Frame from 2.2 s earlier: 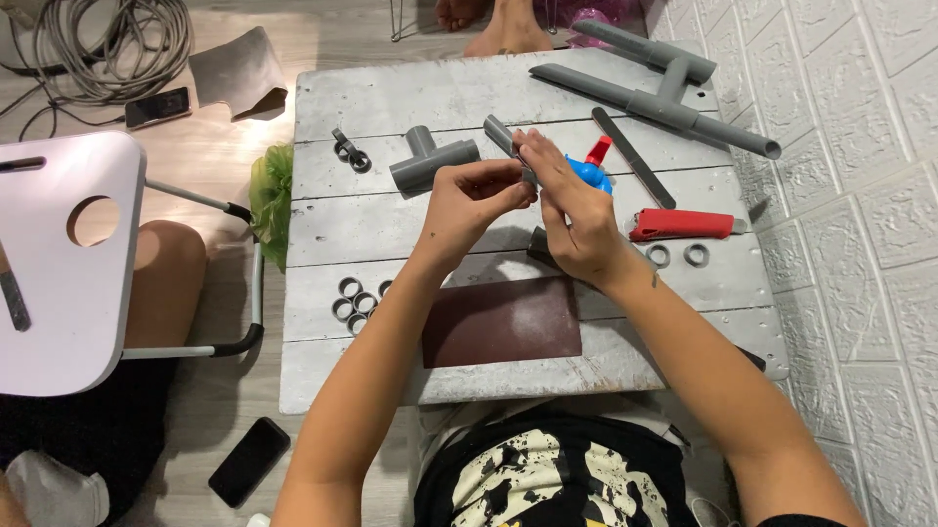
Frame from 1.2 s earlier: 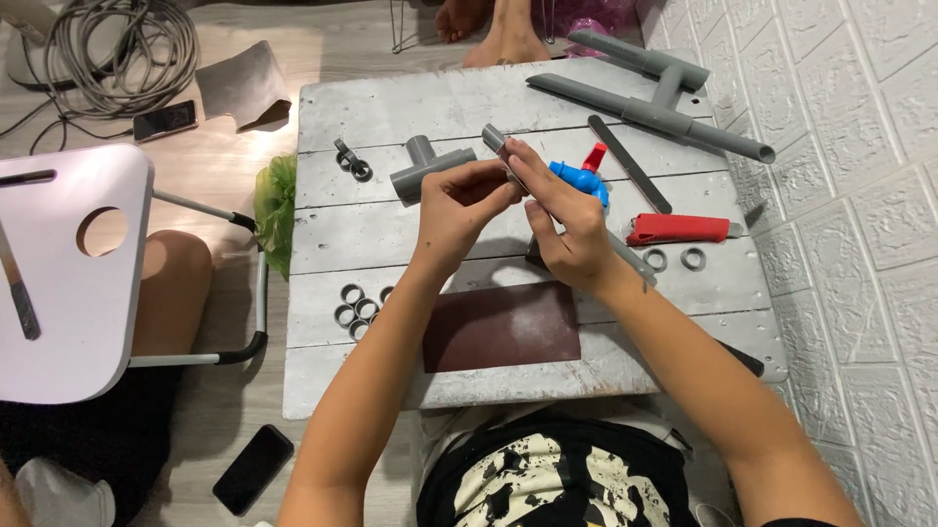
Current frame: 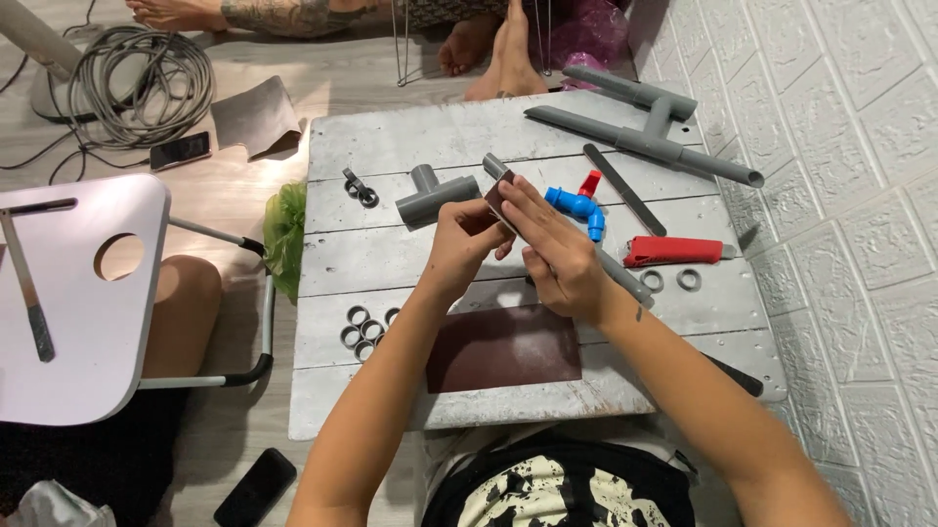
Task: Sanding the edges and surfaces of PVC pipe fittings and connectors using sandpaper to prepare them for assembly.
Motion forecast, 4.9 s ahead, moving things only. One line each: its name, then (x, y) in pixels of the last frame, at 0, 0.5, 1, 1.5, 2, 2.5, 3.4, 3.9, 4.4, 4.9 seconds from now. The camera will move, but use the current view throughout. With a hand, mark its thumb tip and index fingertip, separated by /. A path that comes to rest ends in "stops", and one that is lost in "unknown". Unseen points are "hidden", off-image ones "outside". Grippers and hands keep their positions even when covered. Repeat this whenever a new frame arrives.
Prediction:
small gray PVC ring: hidden hidden hidden (517, 210) (513, 209) (514, 214) (515, 209) (509, 202) (503, 196) (500, 197)
small folded brown sandpaper: (498, 201) (499, 203) (495, 209) (529, 178) (504, 187) (507, 187) (508, 186) (499, 197) (508, 186) (518, 175)
left hand: (517, 223)/(522, 213) (516, 225)/(520, 221) (500, 219)/(513, 213) (508, 219)/(519, 202) (516, 210)/(520, 201) (527, 220)/(524, 201) (518, 216)/(512, 195) (516, 217)/(513, 198) (502, 201)/(503, 195) (496, 195)/(495, 197)
right hand: (525, 246)/(500, 201) (524, 249)/(497, 205) (527, 252)/(496, 211) (555, 206)/(529, 162) (533, 229)/(506, 185) (537, 230)/(509, 187) (534, 222)/(508, 186) (526, 233)/(499, 196) (528, 220)/(511, 178) (533, 209)/(516, 182)

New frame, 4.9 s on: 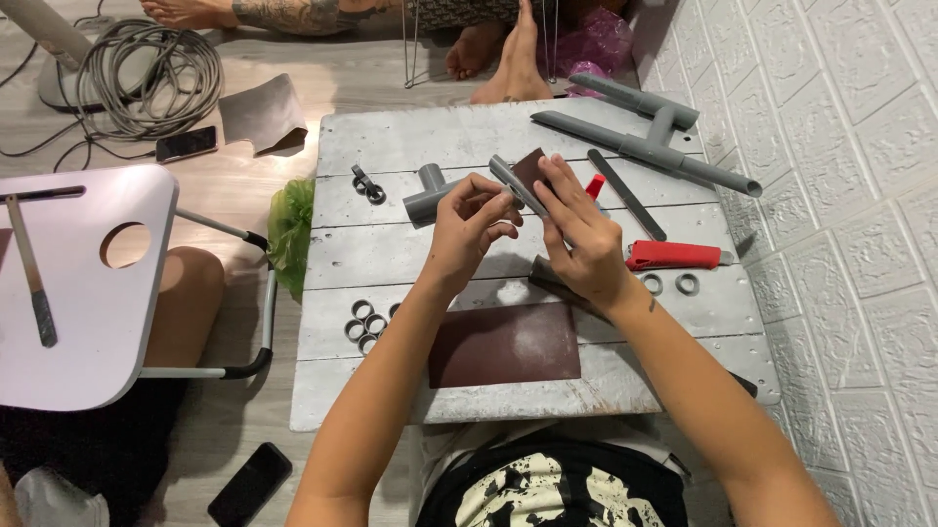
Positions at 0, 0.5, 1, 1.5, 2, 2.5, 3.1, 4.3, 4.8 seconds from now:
small gray PVC ring: (511, 196) (510, 206) (514, 201) (524, 209) (518, 199) (523, 201) (520, 197) (537, 225) (520, 201)
small folded brown sandpaper: (532, 174) (513, 189) (517, 182) (534, 177) (523, 189) (519, 184) (526, 188) (524, 191) (537, 169)
left hand: (508, 194)/(506, 196) (516, 201)/(515, 196) (507, 199)/(511, 186) (525, 218)/(520, 195) (527, 210)/(510, 188) (529, 205)/(518, 190) (524, 203)/(517, 186) (536, 229)/(539, 213) (523, 216)/(513, 193)
right hand: (545, 208)/(530, 181) (533, 226)/(514, 195) (542, 218)/(517, 186) (553, 214)/(534, 174) (541, 216)/(521, 175) (538, 209)/(516, 174) (547, 209)/(522, 176) (549, 202)/(522, 179) (558, 201)/(536, 166)

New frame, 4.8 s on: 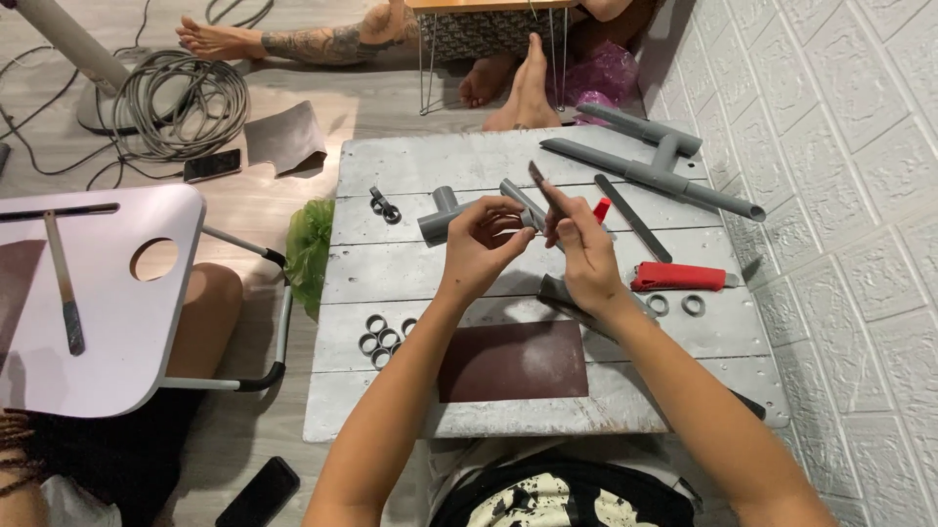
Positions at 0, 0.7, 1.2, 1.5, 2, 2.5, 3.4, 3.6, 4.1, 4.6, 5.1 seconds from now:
small gray PVC ring: (528, 218) (522, 215) (523, 216) (523, 214) (520, 216) (530, 227) (527, 222) (523, 219) (554, 479) (536, 201) (548, 215)
small folded brown sandpaper: (544, 187) (538, 215) (537, 217) (534, 214) (532, 209) (562, 219) (551, 213) (546, 205) (561, 204) (558, 203) (547, 204)
left hand: (531, 232)/(521, 210) (530, 223)/(519, 203) (528, 227)/(516, 207) (528, 224)/(518, 206) (522, 221)/(518, 208) (522, 220)/(522, 223) (527, 224)/(525, 215) (524, 227)/(520, 211) (534, 496)/(537, 461) (540, 212)/(533, 186) (556, 231)/(543, 207)
right hand: (564, 217)/(543, 185) (551, 231)/(530, 223) (547, 230)/(520, 224) (546, 232)/(525, 204) (547, 234)/(528, 202) (530, 243)/(561, 188) (556, 225)/(540, 188) (557, 221)/(541, 191) (569, 222)/(554, 199) (564, 219)/(560, 188) (561, 227)/(545, 191)

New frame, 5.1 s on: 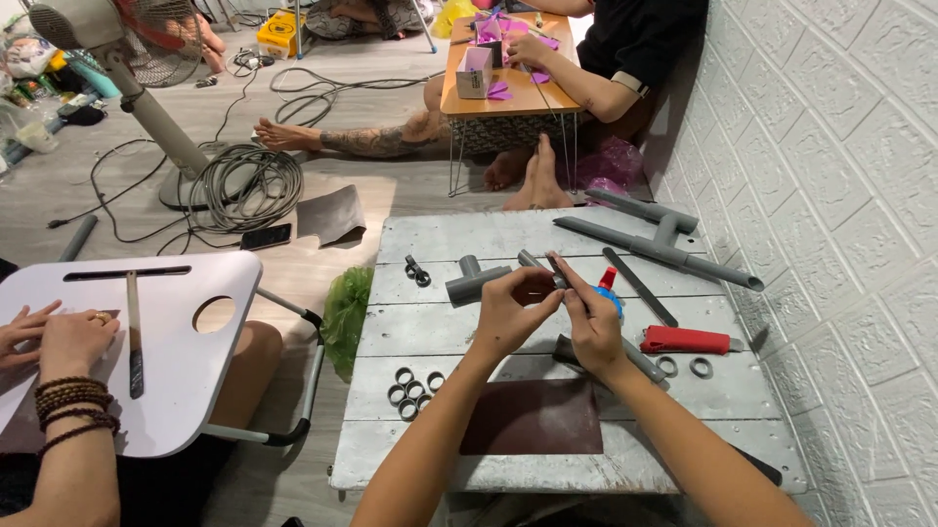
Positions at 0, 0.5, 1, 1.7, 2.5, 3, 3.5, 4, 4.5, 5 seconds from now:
small folded brown sandpaper: (557, 271) (550, 276) (549, 275) (554, 279) (548, 272) (550, 269) (549, 269) (544, 269) (548, 265) (577, 245)
left hand: (565, 295)/(553, 274) (561, 290)/(553, 280) (551, 288)/(548, 272) (549, 284)/(548, 274) (558, 295)/(556, 279) (559, 293)/(560, 279) (551, 290)/(554, 278) (558, 294)/(560, 281) (553, 295)/(555, 282) (550, 298)/(552, 282)
right hand: (570, 291)/(555, 260) (570, 301)/(545, 267) (572, 302)/(547, 267) (571, 295)/(557, 258) (564, 303)/(540, 271) (566, 301)/(543, 271) (568, 301)/(545, 271) (565, 304)/(540, 274) (567, 301)/(543, 268) (593, 277)/(572, 245)

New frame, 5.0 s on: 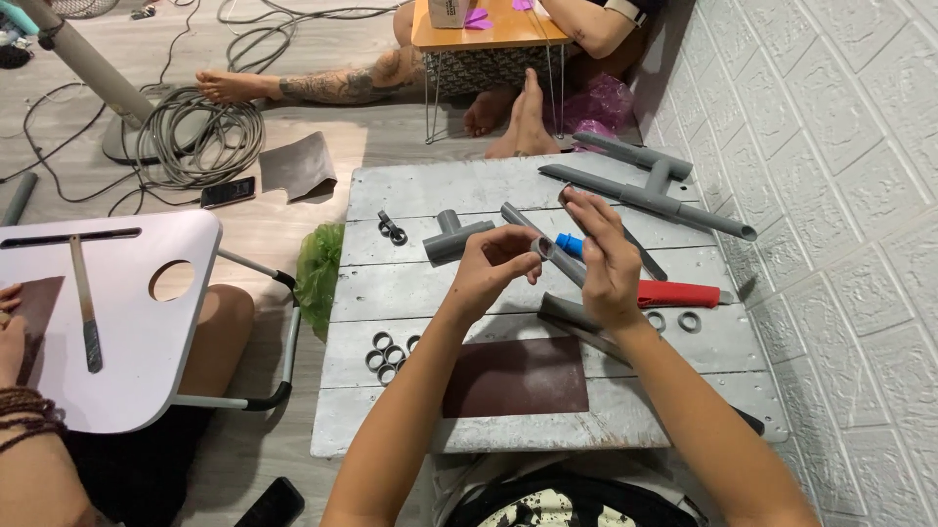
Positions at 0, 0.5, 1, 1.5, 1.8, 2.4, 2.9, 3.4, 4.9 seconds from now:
small gray PVC ring: (542, 249) (539, 252) (541, 255) (538, 249) (539, 249) (541, 248) (544, 246) (515, 230) (535, 242)
small folded brown sandpaper: (569, 199) hidden hidden hidden (614, 222) stops
left hand: (540, 258)/(542, 240) (541, 267)/(534, 239) (544, 266)/(543, 245) (541, 262)/(535, 242) (540, 259)/(533, 242) (542, 254)/(533, 240) (546, 253)/(534, 240) (516, 233)/(514, 232) (532, 245)/(532, 233)
right hand: (586, 234)/(563, 200) (572, 226)/(573, 200) (549, 247)/(542, 242) (569, 246)/(554, 245) (544, 261)/(548, 253) (546, 256)/(550, 253) (552, 256)/(558, 254) (535, 269)/(539, 267) (543, 242)/(543, 239)

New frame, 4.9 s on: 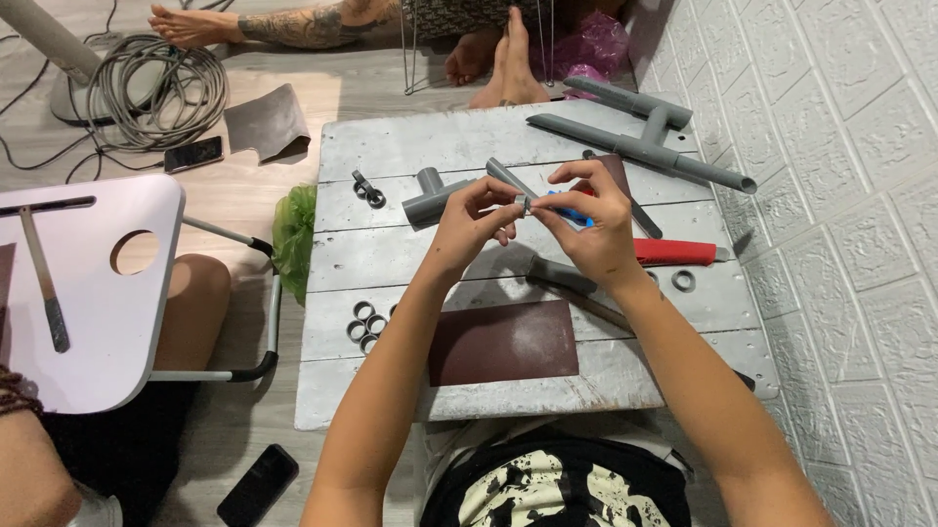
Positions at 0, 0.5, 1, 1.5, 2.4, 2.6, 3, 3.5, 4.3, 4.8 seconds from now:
small gray PVC ring: (523, 203) (518, 194) (521, 204) (544, 184) (527, 326) stops
left hand: (520, 208)/(520, 194) (510, 200)/(517, 188) (525, 212)/(527, 161) (510, 207)/(503, 203) (492, 287)/(493, 260) (433, 327)/(429, 266) (585, 501)/(604, 438) (466, 308)/(433, 258) (540, 386)/(499, 337) (541, 385)/(503, 337)
right hand: (531, 204)/(532, 201) (553, 191)/(530, 168) (531, 205)/(526, 201) (545, 198)/(550, 198) (550, 368)/(542, 343) (534, 342)/(506, 297) (614, 294)/(510, 231) (811, 338)/(718, 284) (545, 346)/(531, 330) (547, 348)/(531, 329)

